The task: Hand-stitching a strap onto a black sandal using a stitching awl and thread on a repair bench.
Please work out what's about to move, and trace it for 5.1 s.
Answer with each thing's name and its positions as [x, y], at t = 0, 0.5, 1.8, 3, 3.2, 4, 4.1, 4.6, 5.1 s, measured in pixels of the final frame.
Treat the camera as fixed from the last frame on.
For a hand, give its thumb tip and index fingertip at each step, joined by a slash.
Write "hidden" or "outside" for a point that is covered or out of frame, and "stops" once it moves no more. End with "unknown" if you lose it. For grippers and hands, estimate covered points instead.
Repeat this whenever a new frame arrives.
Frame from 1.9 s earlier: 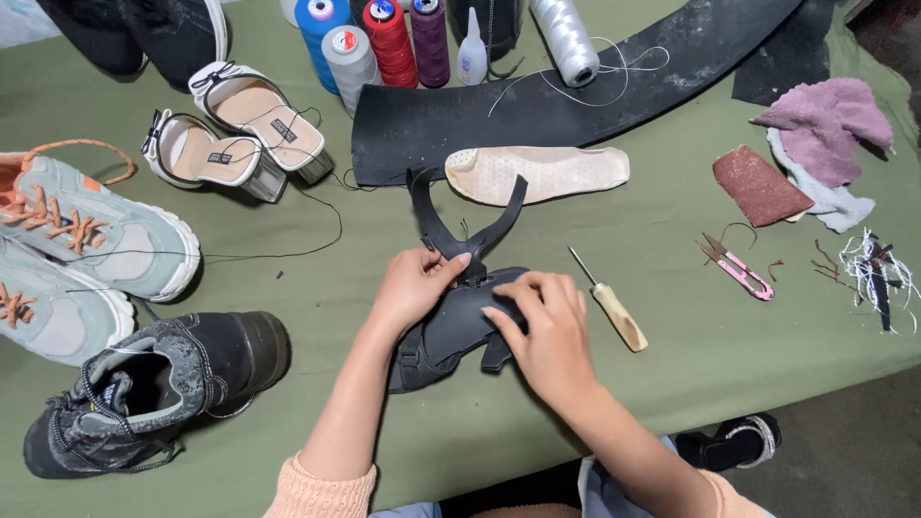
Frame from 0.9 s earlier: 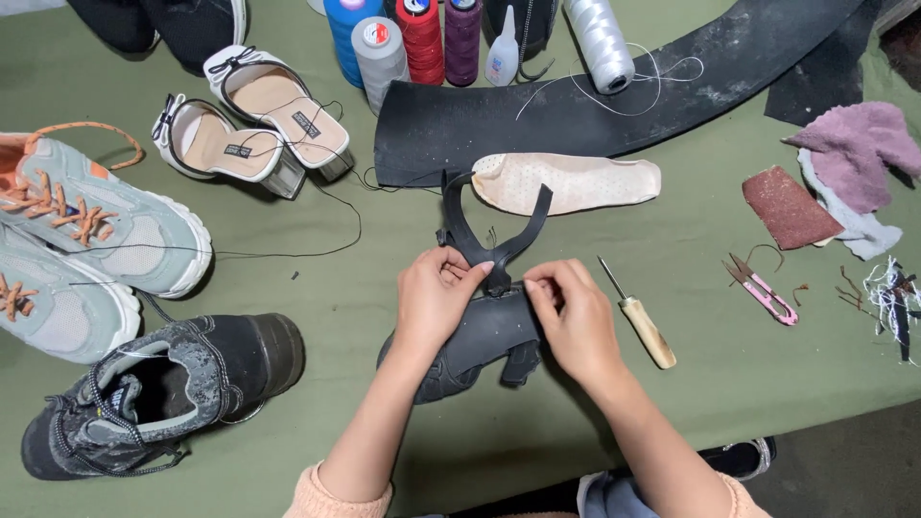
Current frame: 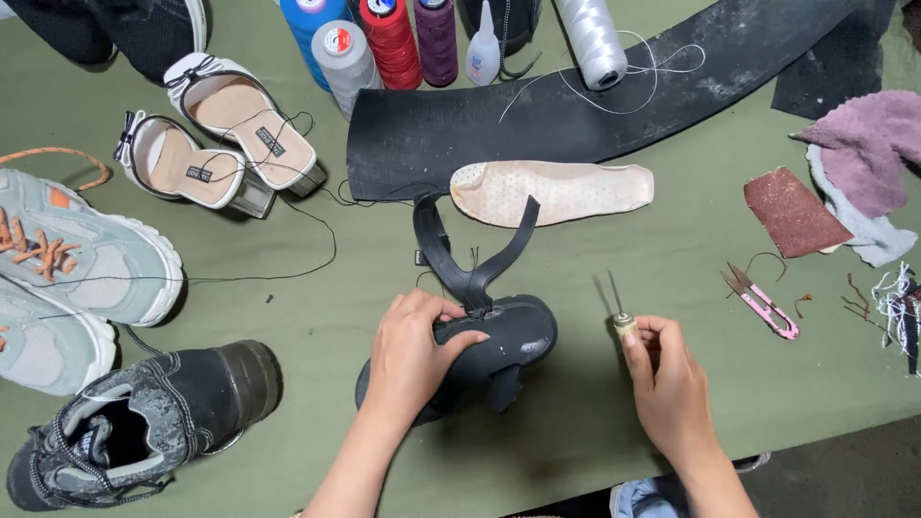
wooden-handled stitching awl: [627, 331] [592, 344] [556, 344] [584, 353] [579, 353] [534, 327] [533, 326] [539, 324] [528, 306]
left hand: [481, 337]/[456, 319] [463, 313]/[457, 321] [478, 324]/[463, 308] [453, 317]/[443, 322] [447, 315]/[442, 323] [469, 329]/[462, 334] [484, 320]/[469, 323] [471, 316]/[469, 324] [472, 317]/[470, 323]
right hand: [633, 339]/[634, 332] [572, 349]/[578, 326] [531, 344]/[525, 339] [560, 354]/[552, 351] [549, 355]/[541, 354] [508, 337]/[513, 351] [510, 334]/[514, 348] [515, 336]/[514, 340] [508, 320]/[509, 327]

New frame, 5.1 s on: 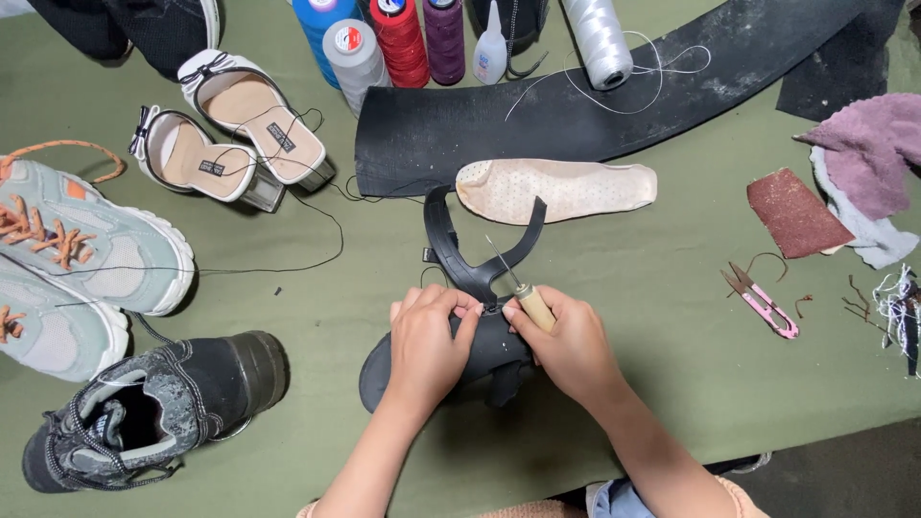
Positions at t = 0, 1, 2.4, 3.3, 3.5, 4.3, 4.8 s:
wooden-handled stitching awl: [531, 302] [500, 299] [491, 297] [490, 298] [486, 297] stops

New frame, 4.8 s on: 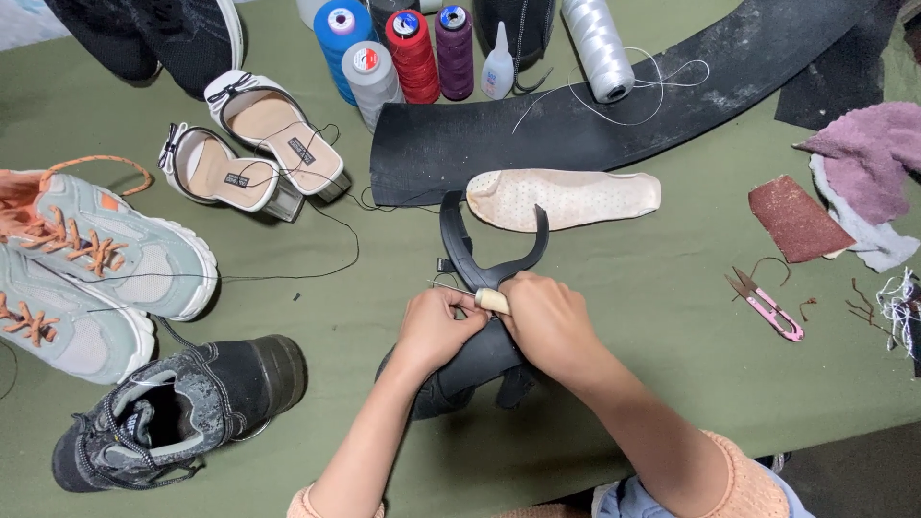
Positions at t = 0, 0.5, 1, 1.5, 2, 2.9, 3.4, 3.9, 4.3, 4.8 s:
black strappy sandal: [475, 357] [477, 354] [474, 359] [469, 355] [467, 355] [471, 356] [471, 358] [469, 361] [485, 392] [496, 411]
wooden-handled stitching awl: [489, 299] [535, 284] [510, 316] [514, 377] [510, 376] [507, 373] [513, 368] [525, 363] [584, 393] [606, 401]
left hand: [483, 322]/[479, 320] [465, 325]/[467, 319] [478, 329]/[481, 323] [467, 298]/[468, 292] [476, 307]/[470, 308] [462, 288]/[464, 312] [472, 280]/[452, 285] [465, 263]/[449, 280] [499, 372]/[478, 389] [526, 457]/[513, 463]
right hand: [512, 312]/[514, 314] [522, 297]/[526, 291] [502, 328]/[509, 322] [518, 370]/[514, 379] [504, 372]/[503, 374] [505, 368]/[502, 375] [499, 366]/[502, 371] [505, 366]/[512, 381] [553, 402]/[554, 408] [572, 425]/[578, 423]

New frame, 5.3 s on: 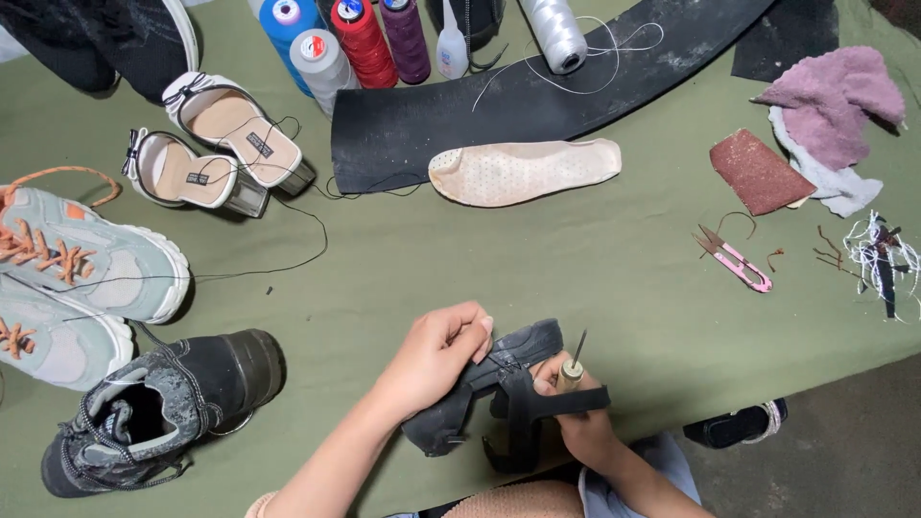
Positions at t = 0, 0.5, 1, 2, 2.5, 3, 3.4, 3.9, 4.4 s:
black strappy sandal: [486, 386] [489, 387] [487, 385] [450, 342] [459, 333] [451, 333] [448, 329] [454, 331] [459, 338]
wooden-handled stitching awl: [570, 374] [563, 379] [559, 377] [531, 321] [540, 291] [536, 312] [527, 318] [551, 307] [531, 341]
left hand: [487, 320]/[472, 359] [479, 322]/[467, 356] [477, 318]/[461, 350] [438, 263]/[430, 276] [434, 292]/[471, 288] [453, 274]/[429, 298] [440, 275]/[417, 304] [443, 296]/[443, 302] [450, 292]/[450, 301]
right hand: [540, 380]/[542, 393] [537, 382]/[536, 394] [535, 380]/[536, 392] [502, 333]/[503, 346] [510, 302]/[505, 317] [507, 315]/[496, 329] [499, 324]/[499, 341] [521, 313]/[520, 326] [535, 353]/[515, 326]

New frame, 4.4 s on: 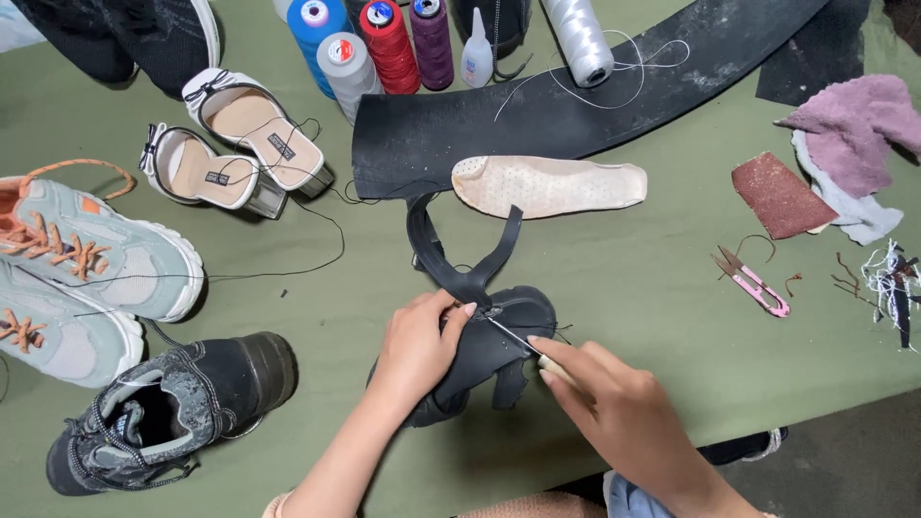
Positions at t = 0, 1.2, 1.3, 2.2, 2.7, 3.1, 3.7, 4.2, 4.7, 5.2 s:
black strappy sandal: [472, 354] [508, 395] [508, 393] [499, 386] [496, 384] [492, 381] [488, 373] [488, 371] [485, 382] [481, 385]
wooden-handled stitching awl: [550, 364] hidden hidden [559, 403] [558, 405] [557, 403] [552, 399] [547, 396] [556, 403] [555, 404]
left hand: [466, 307]/[465, 315] [489, 404]/[499, 389] [490, 403]/[500, 390] [476, 391]/[493, 375] [474, 390]/[490, 373] [481, 381]/[483, 365] [479, 371]/[478, 357] [478, 367]/[474, 354] [480, 340]/[518, 313] [486, 343]/[485, 347]
right hand: [553, 377]/[534, 348] [562, 446]/[563, 440] [561, 442]/[578, 453] [549, 427]/[542, 421] [557, 432]/[544, 419] [552, 424]/[547, 425] [549, 417]/[543, 417] [542, 423]/[533, 416] [547, 413]/[542, 425] [545, 417]/[540, 420]

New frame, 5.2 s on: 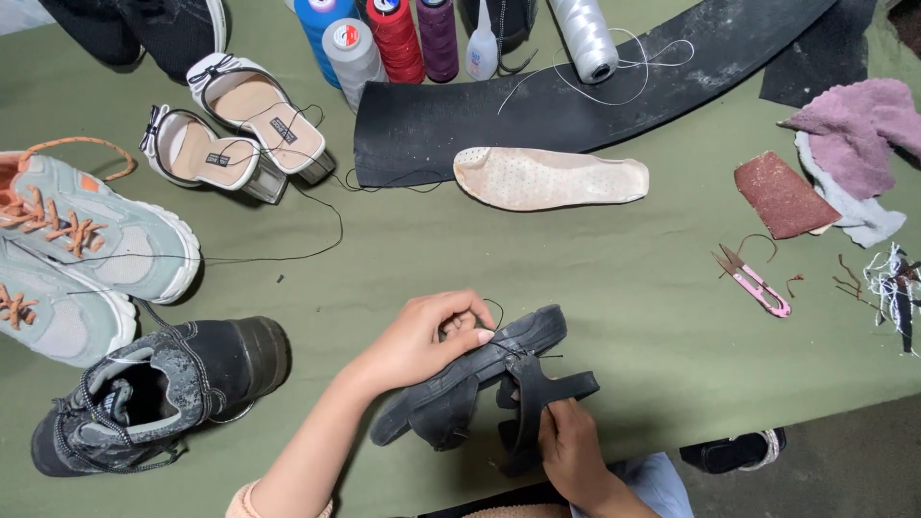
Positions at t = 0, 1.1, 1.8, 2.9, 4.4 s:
black strappy sandal: [478, 377] [481, 376] [480, 375] [492, 371] [478, 338]
left hand: [485, 332]/[483, 336] [493, 348]/[470, 353] [486, 332]/[477, 340] [455, 356]/[468, 373] [464, 323]/[474, 320]
right hand: [542, 414]/[536, 417] [541, 408]/[519, 392] [539, 408]/[528, 401] [536, 407]/[533, 422] [520, 374]/[511, 358]

